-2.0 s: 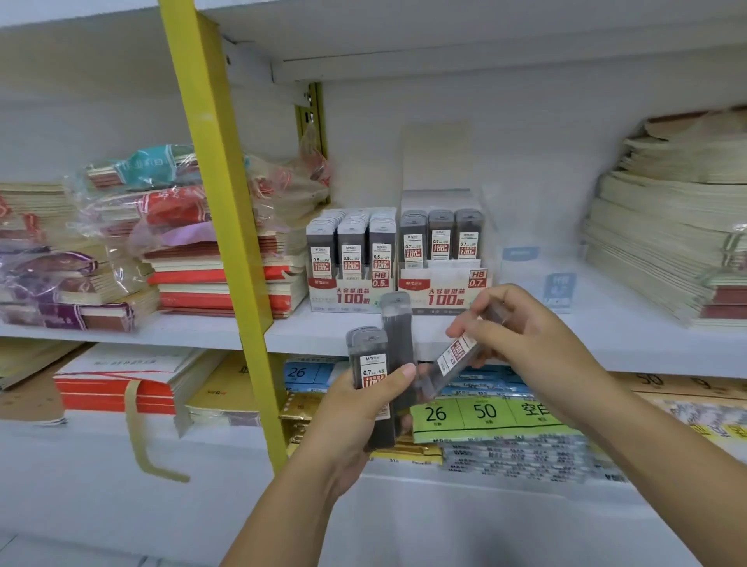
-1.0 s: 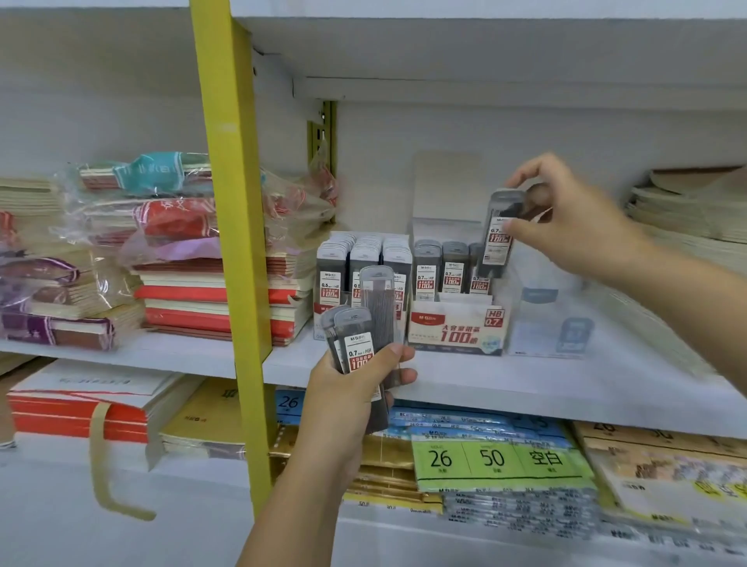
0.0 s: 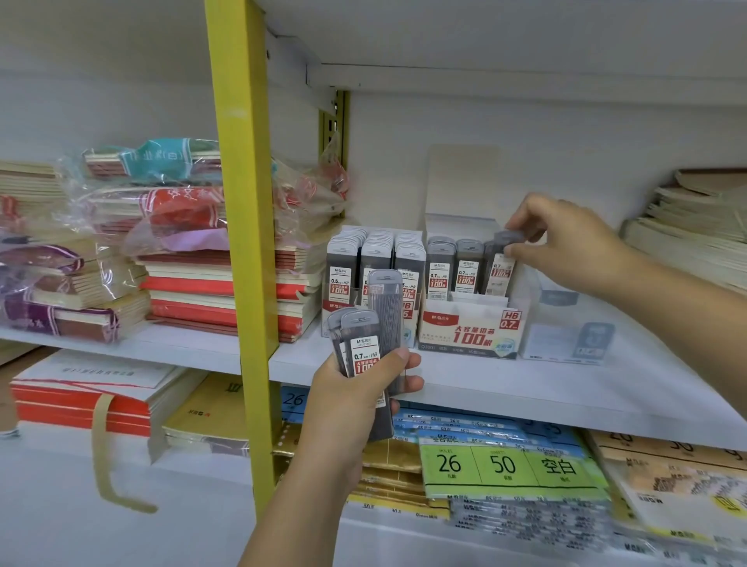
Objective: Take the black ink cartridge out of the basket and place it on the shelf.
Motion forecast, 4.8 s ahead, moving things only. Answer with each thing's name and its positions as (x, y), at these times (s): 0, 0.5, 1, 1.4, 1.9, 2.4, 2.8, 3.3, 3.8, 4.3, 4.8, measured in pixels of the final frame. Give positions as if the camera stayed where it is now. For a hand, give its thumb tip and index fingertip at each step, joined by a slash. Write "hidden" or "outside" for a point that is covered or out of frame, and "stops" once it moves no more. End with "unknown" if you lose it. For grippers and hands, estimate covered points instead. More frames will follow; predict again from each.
black refill case: (386, 321) (418, 328) (450, 349) (482, 260) (439, 272) (440, 273) (440, 273) (440, 273) hidden hidden hidden
black refill case: (368, 372) (388, 381) (378, 389) (377, 380) (369, 370) (399, 394) (441, 395) (474, 237) (438, 274) (446, 276) (446, 276)
black refill case: hidden hidden hidden hidden hidden (371, 378) (403, 399) (386, 387) (376, 373) (422, 409) (450, 365)
black refill case: hidden hidden hidden hidden hidden hidden hidden hidden (355, 365) (399, 399) (391, 399)
left hand: (400, 343)/(387, 333) (427, 363)/(422, 353) (424, 374)/(415, 347) (404, 344)/(406, 371) (384, 343)/(392, 364) (421, 374)/(418, 366) (428, 397)/(445, 387) (397, 365)/(408, 360) (389, 349)/(398, 363) (447, 394)/(443, 385) (412, 372)/(423, 369)
right hand: (503, 252)/(509, 236) (428, 304)/(419, 270) (464, 318)/(448, 277) (498, 242)/(513, 208) (436, 253)/(439, 241) (424, 339)/(408, 325) (465, 353)/(452, 345) (497, 211)/(504, 189) (445, 262)/(432, 235) (434, 360)/(423, 348) (470, 338)/(472, 309)

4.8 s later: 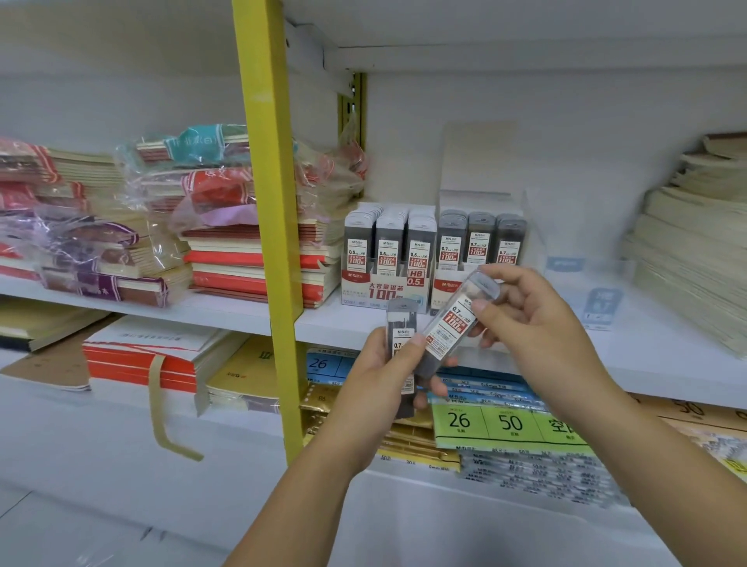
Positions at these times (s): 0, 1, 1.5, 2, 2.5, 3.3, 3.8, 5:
black refill case: (455, 324) (452, 243) (452, 243) (452, 243) (452, 243) hidden hidden hidden
black refill case: (402, 354) (392, 334) (455, 336) (508, 212) (481, 246) hidden hidden hidden
left hand: (420, 330)/(431, 329) (403, 332)/(412, 325) (464, 346)/(454, 332) (448, 310)/(431, 260) (444, 313)/(429, 263) outside outside outside
right hand: (474, 299)/(475, 272) (475, 234)/(464, 205) (477, 303)/(473, 288) (529, 170)/(525, 153) (482, 219)/(476, 215) outside outside outside

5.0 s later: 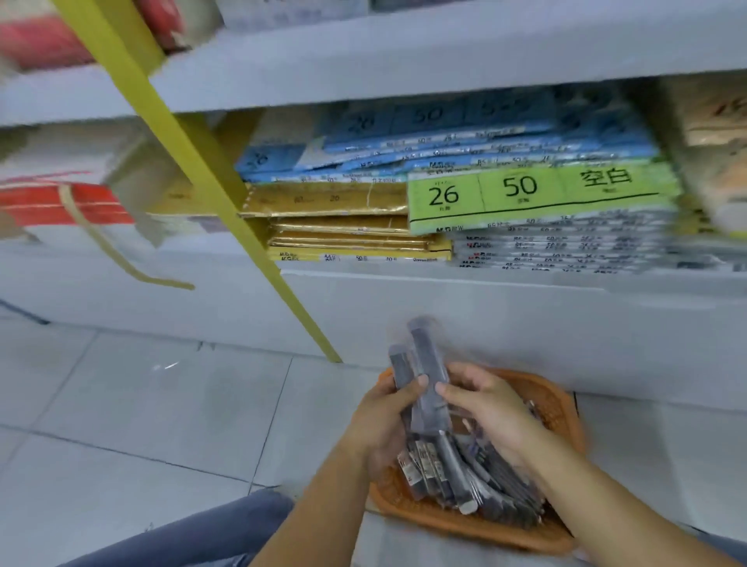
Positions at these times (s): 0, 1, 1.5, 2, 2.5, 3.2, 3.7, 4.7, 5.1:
black refill case: (428, 376) (482, 62) outside outside outside outside hidden hidden hidden
black refill case: hidden (342, 155) outside outside outside outside outside outside outside
black refill case: hidden (274, 83) outside outside outside outside outside (348, 16) outside
left hand: (430, 383)/(437, 377) (385, 87)/(377, 70) outside outside outside outside outside outside (459, 23)/outside
right hand: (435, 388)/(429, 370) outside unknown

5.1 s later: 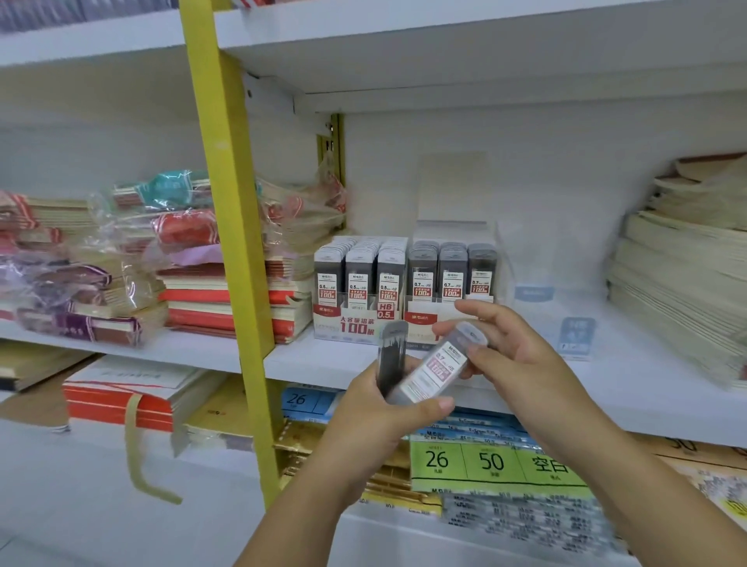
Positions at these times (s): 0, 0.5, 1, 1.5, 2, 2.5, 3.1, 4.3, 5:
black refill case: (438, 368) (464, 284) (454, 277) (451, 275) (451, 275) (451, 275) (451, 275) hidden hidden
black refill case: (391, 365) (380, 343) (376, 339) (431, 363) (448, 370) (489, 250) (485, 277) stops
left hand: (451, 398)/(435, 365) (400, 338)/(402, 355) (383, 330)/(394, 332) (435, 364)/(444, 395) (449, 390)/(449, 344) (429, 346)/(414, 295) (422, 362)/(414, 316) outside outside
right hand: (459, 335)/(449, 304) (485, 267)/(490, 238) (450, 265)/(438, 238) (445, 340)/(433, 318) (474, 343)/(468, 311) (501, 226)/(489, 207) (517, 243)/(498, 229) outside outside

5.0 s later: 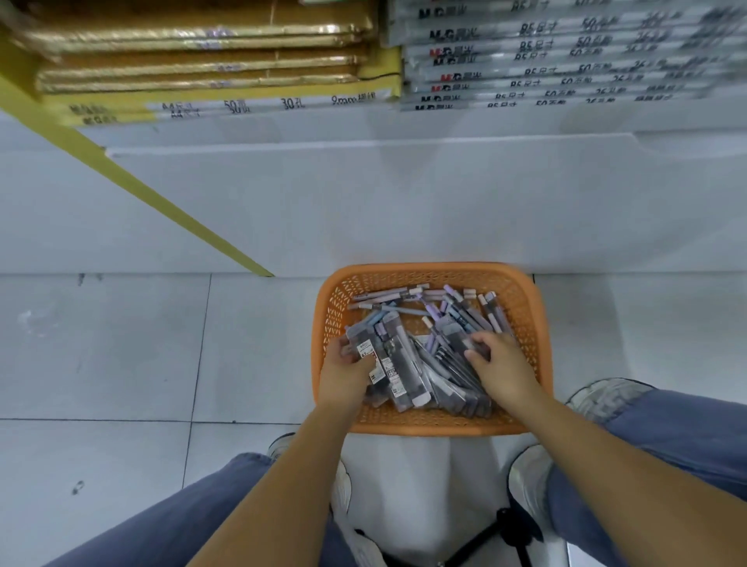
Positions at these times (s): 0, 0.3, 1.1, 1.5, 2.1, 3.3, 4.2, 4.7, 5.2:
black refill case: (458, 341) (443, 310) hidden hidden hidden hidden hidden hidden hidden
black refill case: (368, 351) (369, 328) hidden hidden hidden hidden hidden hidden hidden
left hand: (371, 358)/(361, 339) (378, 323)/(386, 307) unknown
right hand: (466, 349)/(469, 336) (451, 305)/(446, 297) unknown

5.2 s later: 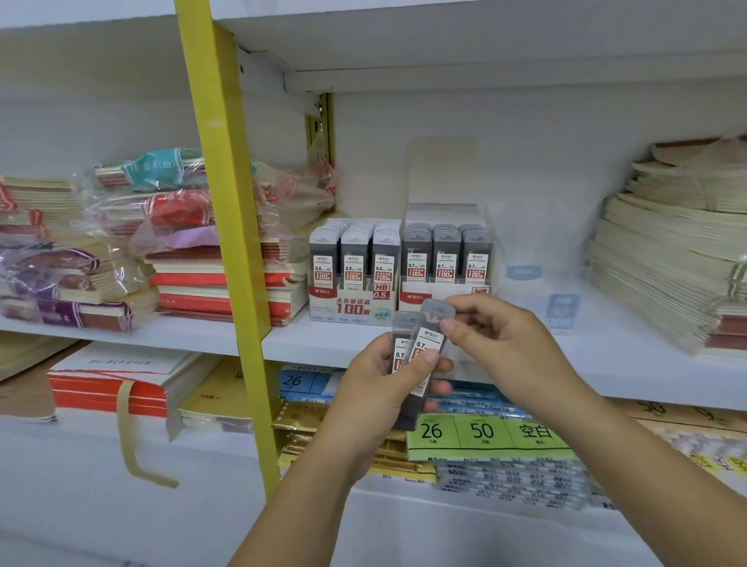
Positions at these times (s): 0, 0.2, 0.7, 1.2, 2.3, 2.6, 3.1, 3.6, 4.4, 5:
black refill case: (423, 362) (454, 313) (483, 246) (475, 259) hidden hidden hidden hidden hidden hidden
black refill case: (402, 354) (401, 367) (379, 338) (389, 342) (417, 262) stops
left hand: (434, 343)/(436, 334) (411, 340)/(422, 328) (377, 319)/(381, 300) (390, 323)/(400, 314) (399, 359)/(385, 318) (389, 357)/(382, 320) outside/(365, 561) outside outside outside/(421, 563)
right hand: (441, 319)/(433, 304) (482, 279)/(478, 270) (495, 222)/(490, 209) (492, 238)/(483, 223) (414, 245)/(411, 227) (426, 235)/(419, 208) (487, 558)/(474, 548) outside outside (465, 562)/(455, 535)

